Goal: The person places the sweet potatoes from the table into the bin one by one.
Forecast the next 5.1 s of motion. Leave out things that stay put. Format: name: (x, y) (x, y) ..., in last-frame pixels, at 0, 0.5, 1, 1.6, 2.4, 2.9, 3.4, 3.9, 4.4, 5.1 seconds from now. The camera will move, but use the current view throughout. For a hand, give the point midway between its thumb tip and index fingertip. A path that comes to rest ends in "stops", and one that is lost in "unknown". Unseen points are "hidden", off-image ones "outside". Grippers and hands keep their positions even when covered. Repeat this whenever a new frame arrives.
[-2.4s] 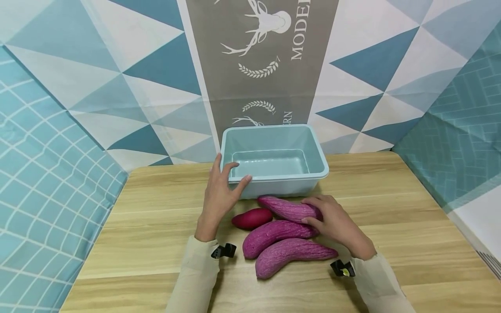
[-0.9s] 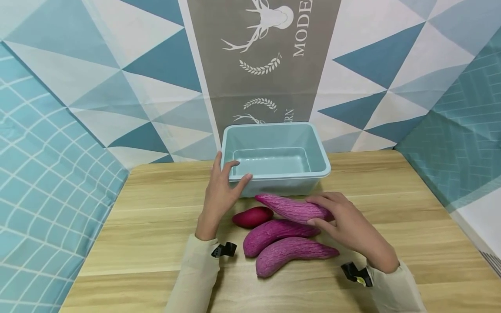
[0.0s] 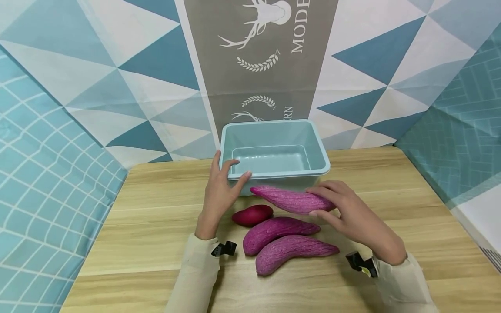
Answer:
light purple tapered sweet potato: (294, 201) (290, 191) (286, 180) (280, 167) (275, 157) (273, 159) (278, 168) stops
right hand: (307, 204) (303, 194) (300, 184) (293, 171) (283, 160) (281, 161) (282, 163) (287, 167) (287, 177) (280, 192)

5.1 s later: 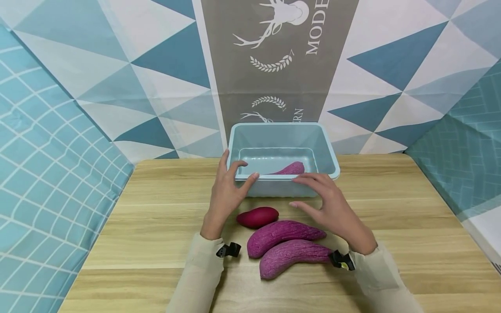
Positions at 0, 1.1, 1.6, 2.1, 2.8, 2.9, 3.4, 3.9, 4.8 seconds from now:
right hand: (289, 195) (277, 217) (276, 220) (274, 225) (272, 230) (272, 230) (272, 231) (271, 230) (272, 224)

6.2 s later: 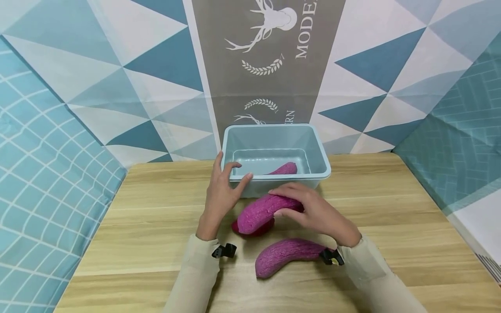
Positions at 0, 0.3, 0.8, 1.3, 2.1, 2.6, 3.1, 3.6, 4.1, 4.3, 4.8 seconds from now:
thick magenta-purple sweet potato: (275, 205) (274, 198) (269, 183) (267, 171) (268, 151) (264, 151) (262, 157) (249, 174) stops
right hand: (269, 206) (268, 200) (264, 185) (262, 171) (264, 149) (260, 149) (258, 156) (259, 155) (262, 167) (256, 182) (246, 208)

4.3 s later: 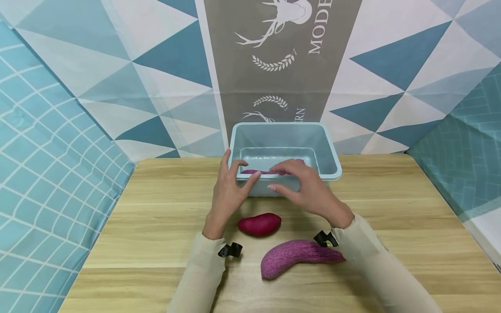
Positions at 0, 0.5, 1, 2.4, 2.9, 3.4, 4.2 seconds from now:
small dark red sweet potato: (260, 224) (260, 224) (260, 224) (259, 220) (257, 217) (260, 213) (264, 200)
right hand: (265, 181) (253, 208) (251, 220) (252, 223) (250, 221) (253, 218) (258, 204)

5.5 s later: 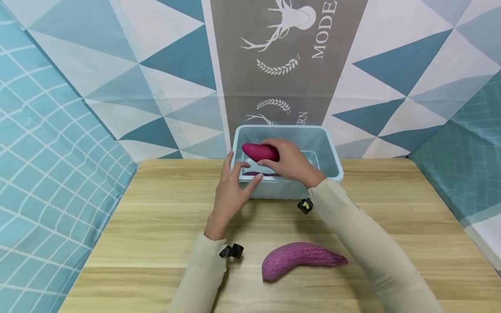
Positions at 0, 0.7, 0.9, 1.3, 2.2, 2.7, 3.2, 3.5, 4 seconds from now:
small dark red sweet potato: (261, 153) (262, 166) stops
right hand: (255, 154) (264, 153) (271, 156) (274, 169) (288, 217) (292, 231) (292, 248) (289, 253) (287, 253)

